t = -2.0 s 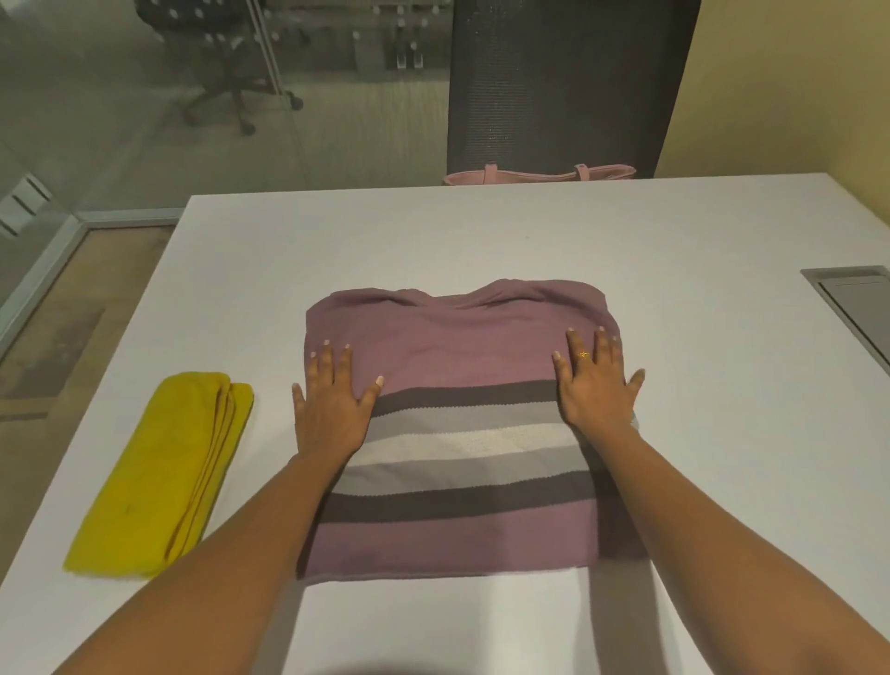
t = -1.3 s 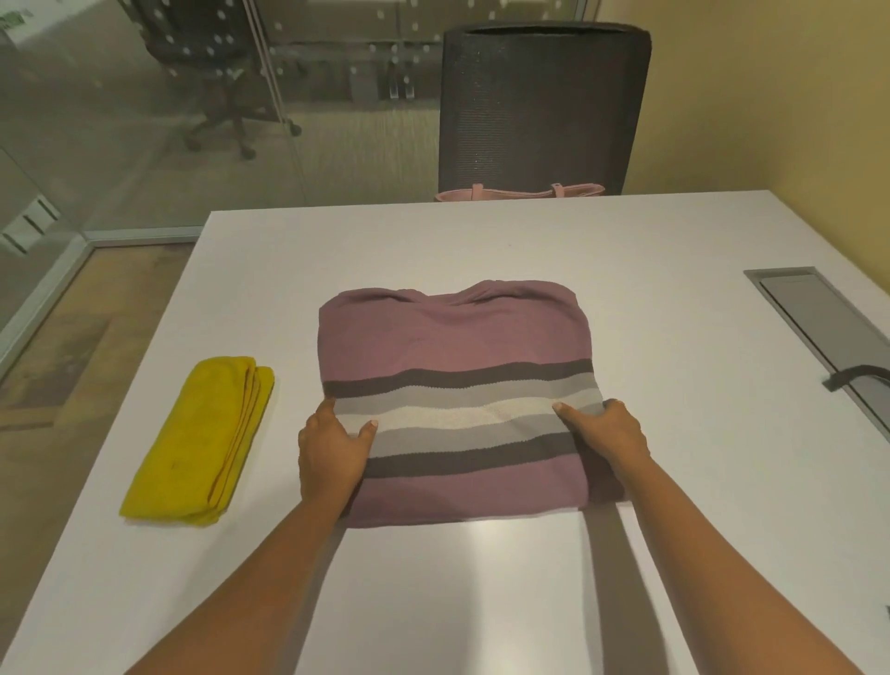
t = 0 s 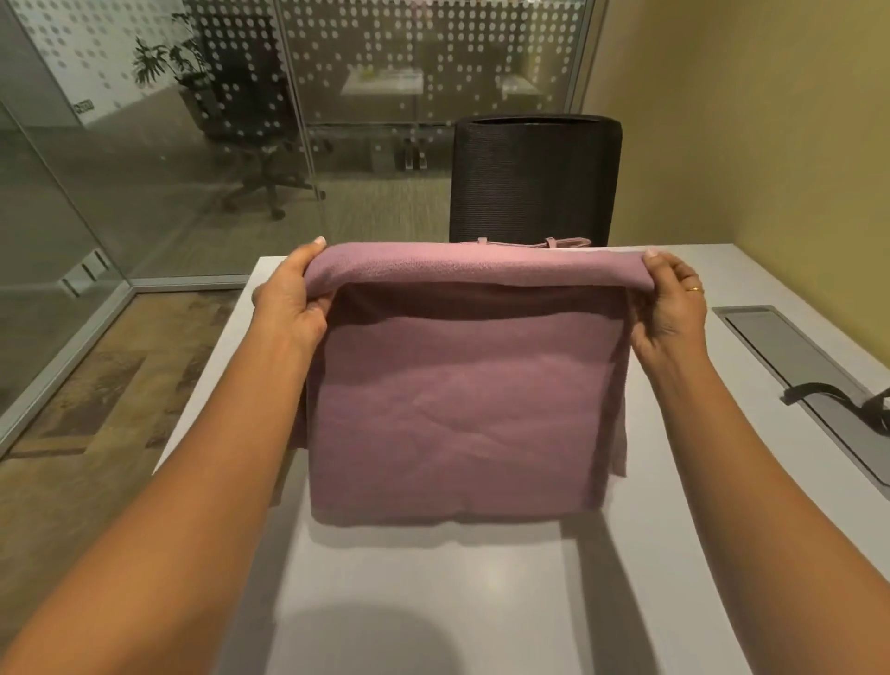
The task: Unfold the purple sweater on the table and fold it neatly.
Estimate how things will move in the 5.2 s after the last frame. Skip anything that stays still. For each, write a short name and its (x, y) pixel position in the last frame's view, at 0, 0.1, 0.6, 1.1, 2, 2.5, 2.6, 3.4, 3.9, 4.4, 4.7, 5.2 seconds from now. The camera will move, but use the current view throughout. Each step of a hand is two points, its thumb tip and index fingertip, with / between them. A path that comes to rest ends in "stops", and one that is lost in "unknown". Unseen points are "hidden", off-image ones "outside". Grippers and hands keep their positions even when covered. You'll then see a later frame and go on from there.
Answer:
purple striped sweater: (470, 383) (464, 412) (459, 437) (455, 446) (454, 468) (454, 466) (454, 466) (454, 458) (462, 490) (453, 502) (453, 504) (444, 488)
left hand: (326, 243)/(315, 245) (336, 283)/(331, 280) (364, 347)/(340, 347) (340, 376)/(316, 371) (391, 461)/(391, 433) (385, 477)/(365, 435) (387, 476)/(365, 434) (392, 452)/(389, 412) (441, 478)/(427, 440) (423, 464)/(428, 434) (438, 511)/(450, 475) (429, 473)/(442, 485)
right hand: (641, 252)/(656, 252) (606, 282)/(616, 282) (563, 353)/(590, 345) (591, 389)/(607, 382) (521, 464)/(519, 446) (491, 484)/(501, 450) (497, 471)/(506, 451) (475, 453)/(487, 419) (463, 473)/(510, 462) (502, 457)/(489, 453) (521, 561)/(477, 511) (496, 496)/(473, 485)

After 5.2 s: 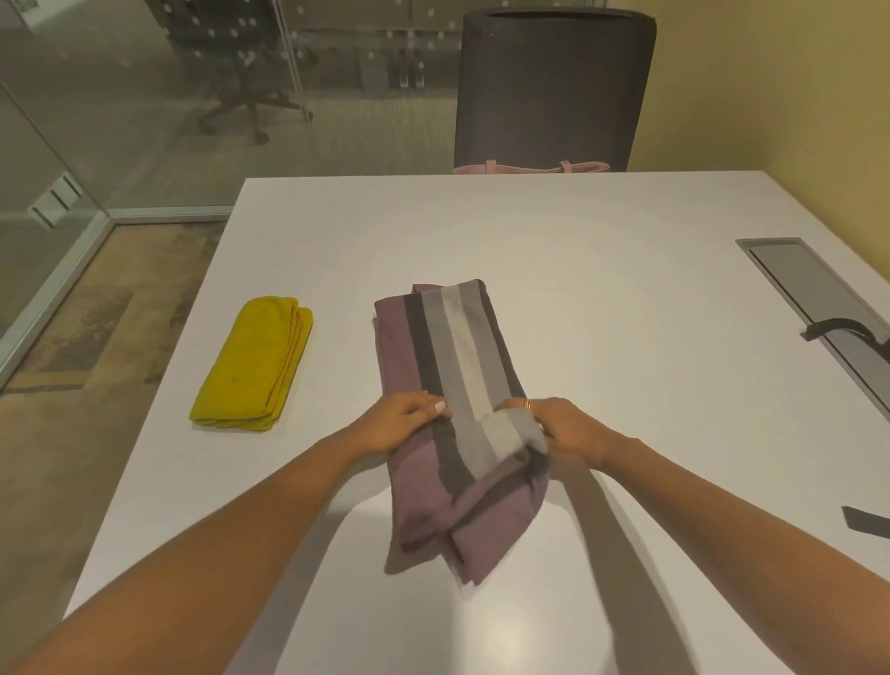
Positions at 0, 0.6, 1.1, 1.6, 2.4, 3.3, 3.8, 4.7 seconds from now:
purple striped sweater: (456, 420) (440, 334) (436, 327) (437, 331) (438, 327) (439, 330) (437, 331) (390, 350)
left hand: (441, 405)/(453, 417) (429, 335)/(395, 302) (400, 318)/(373, 286) (424, 391)/(427, 334) (407, 357)/(410, 348) (429, 332)/(421, 303) (420, 341)/(402, 308) (371, 364)/(353, 329)
right hand: (514, 428)/(486, 418) (489, 309)/(499, 330) (460, 295)/(462, 289) (440, 321)/(435, 298) (441, 316)/(438, 296) (423, 337)/(425, 305) (435, 327)/(453, 298) (397, 360)/(417, 315)

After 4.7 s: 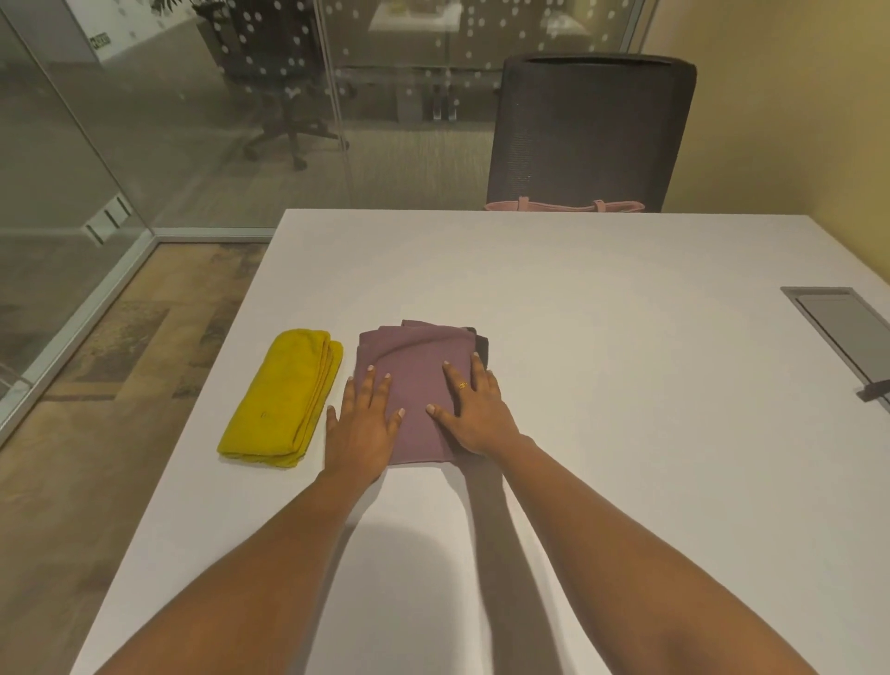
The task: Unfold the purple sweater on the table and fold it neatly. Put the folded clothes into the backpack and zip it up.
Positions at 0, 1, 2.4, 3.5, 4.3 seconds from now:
left hand: (400, 405)/(383, 367) (578, 464)/(576, 431) outside outside (832, 7)/(808, 0)
right hand: (427, 403)/(448, 356) (659, 498)/(679, 475) outside unknown

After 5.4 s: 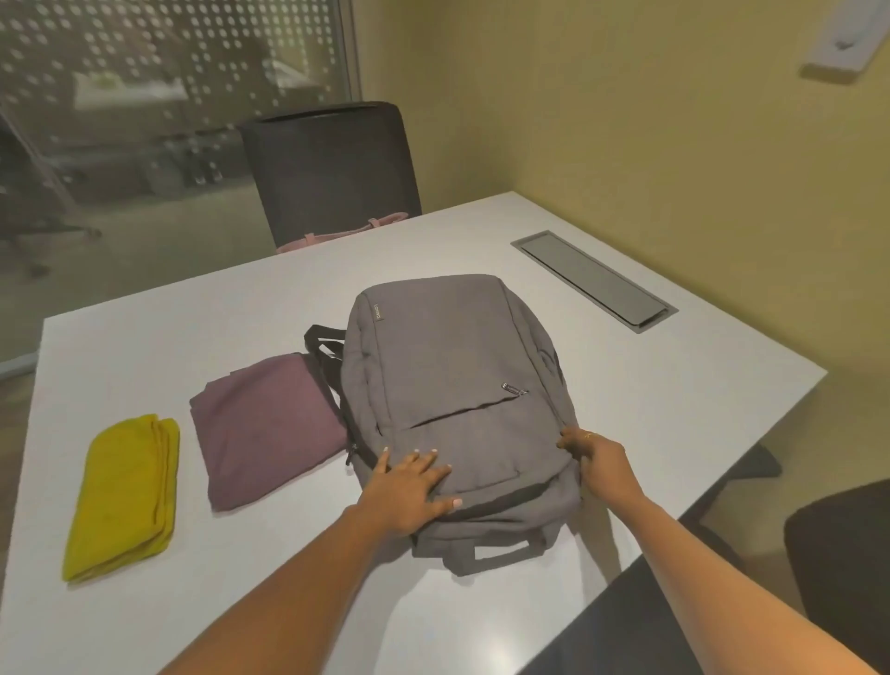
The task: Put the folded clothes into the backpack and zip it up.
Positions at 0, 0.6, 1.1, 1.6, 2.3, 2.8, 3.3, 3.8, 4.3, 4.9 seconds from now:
left hand: (464, 500)/(453, 458) (361, 450)/(355, 429) (354, 454)/(360, 463) (362, 446)/(365, 452) (372, 451)/(376, 445) (474, 484)/(470, 476) (444, 427)/(441, 427) (536, 444)/(532, 436) (480, 396)/(479, 392) (447, 392)/(450, 385)
right hand: (590, 459)/(562, 447) (443, 465)/(448, 456) (387, 454)/(385, 446) (377, 462)/(373, 460) (478, 498)/(469, 495) (499, 511)/(497, 505) (575, 448)/(575, 442) (578, 444)/(577, 437) (576, 377)/(576, 373) (569, 365)/(566, 364)

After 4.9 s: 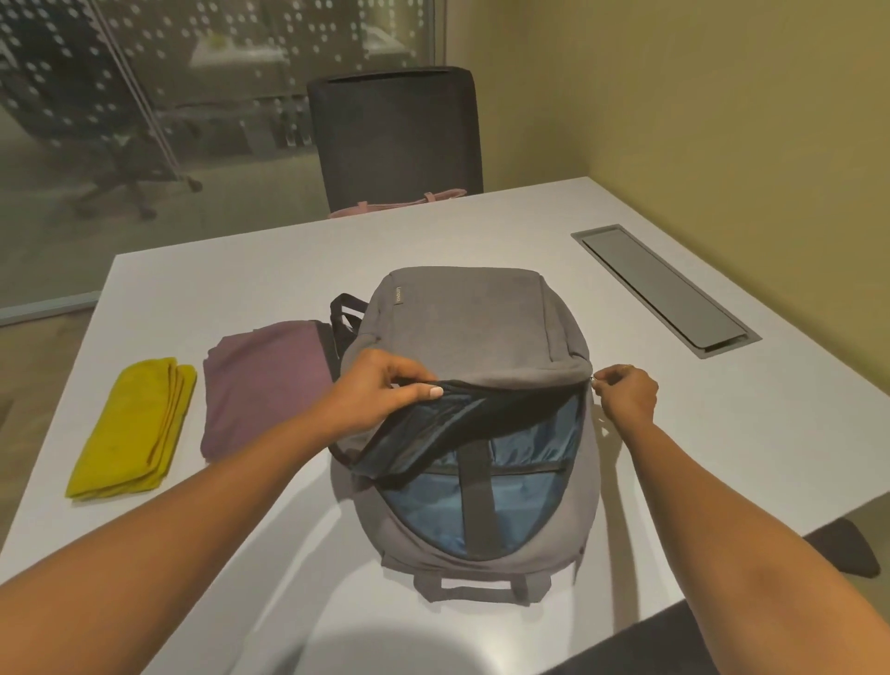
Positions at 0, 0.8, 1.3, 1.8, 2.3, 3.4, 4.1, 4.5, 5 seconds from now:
purple striped sweater: (267, 383) (267, 383) (267, 383) (263, 387) (254, 398) (237, 431) stops
folded yellow cloth: (133, 427) (133, 427) (133, 427) (133, 427) (133, 427) (138, 430) (163, 340) (223, 419) (235, 416)
left hand: (436, 390)/(442, 383) (444, 530)/(455, 513) (276, 443)/(279, 442) (217, 420)/(196, 420) (210, 434)/(198, 438) (126, 423)/(91, 443) (144, 337)/(147, 330) (200, 410)/(185, 419) (212, 418)/(172, 405)
right hand: (601, 382)/(598, 380) (481, 431)/(487, 433) (323, 424)/(333, 425) (266, 440)/(279, 391) (242, 470)/(257, 419) (212, 459)/(236, 446) (240, 352)/(211, 387) (254, 410)/(277, 402) (243, 413)/(279, 396)

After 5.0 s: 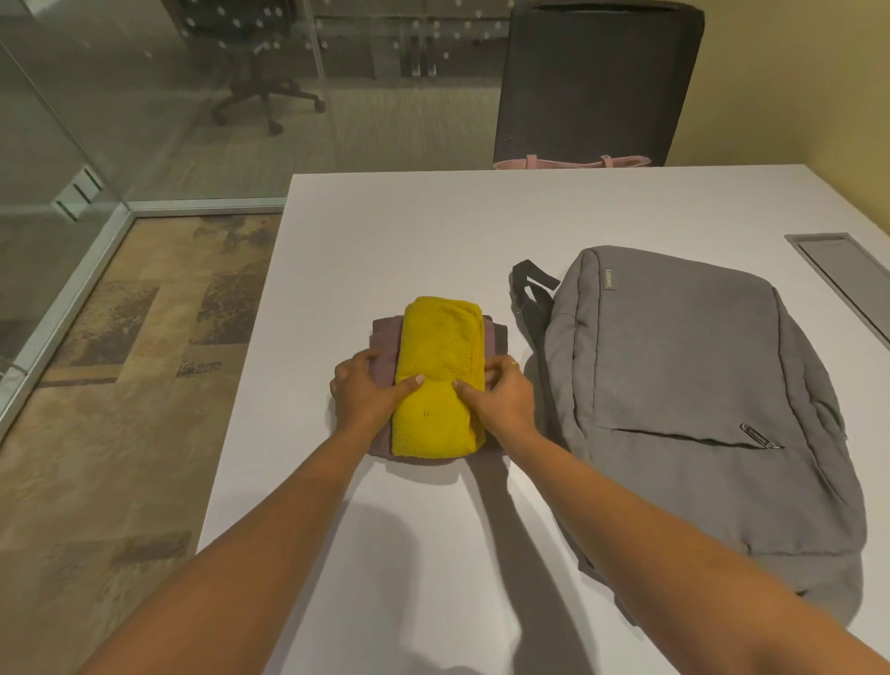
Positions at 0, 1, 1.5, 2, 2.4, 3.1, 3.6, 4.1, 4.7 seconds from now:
purple striped sweater: (437, 391) (438, 393) (489, 388) (689, 478) (698, 548) (690, 559) (690, 563) (694, 584) (713, 646)
folded yellow cloth: (439, 377) (440, 392) (517, 392) (708, 477) (718, 562) (699, 574) (689, 579) (692, 602) outside
gray backpack: (698, 418) (698, 418) (698, 418) (698, 418) (698, 418) (698, 418) (698, 418) (698, 418) (693, 435)
left hand: (421, 375)/(376, 350) (434, 372)/(400, 363) (504, 367)/(445, 354) (700, 451)/(620, 389) (713, 559)/(672, 471) (689, 577)/(658, 490) (689, 588)/(656, 495) (710, 603)/(668, 520) (667, 554)/(678, 513)
right hand: (452, 377)/(481, 365) (448, 385)/(478, 364) (538, 371)/(583, 323) (744, 466)/(834, 415) (737, 564)/(796, 568) (670, 510)/(703, 433) (662, 524)/(693, 459) (662, 534)/(691, 469) (742, 622)/(735, 544)

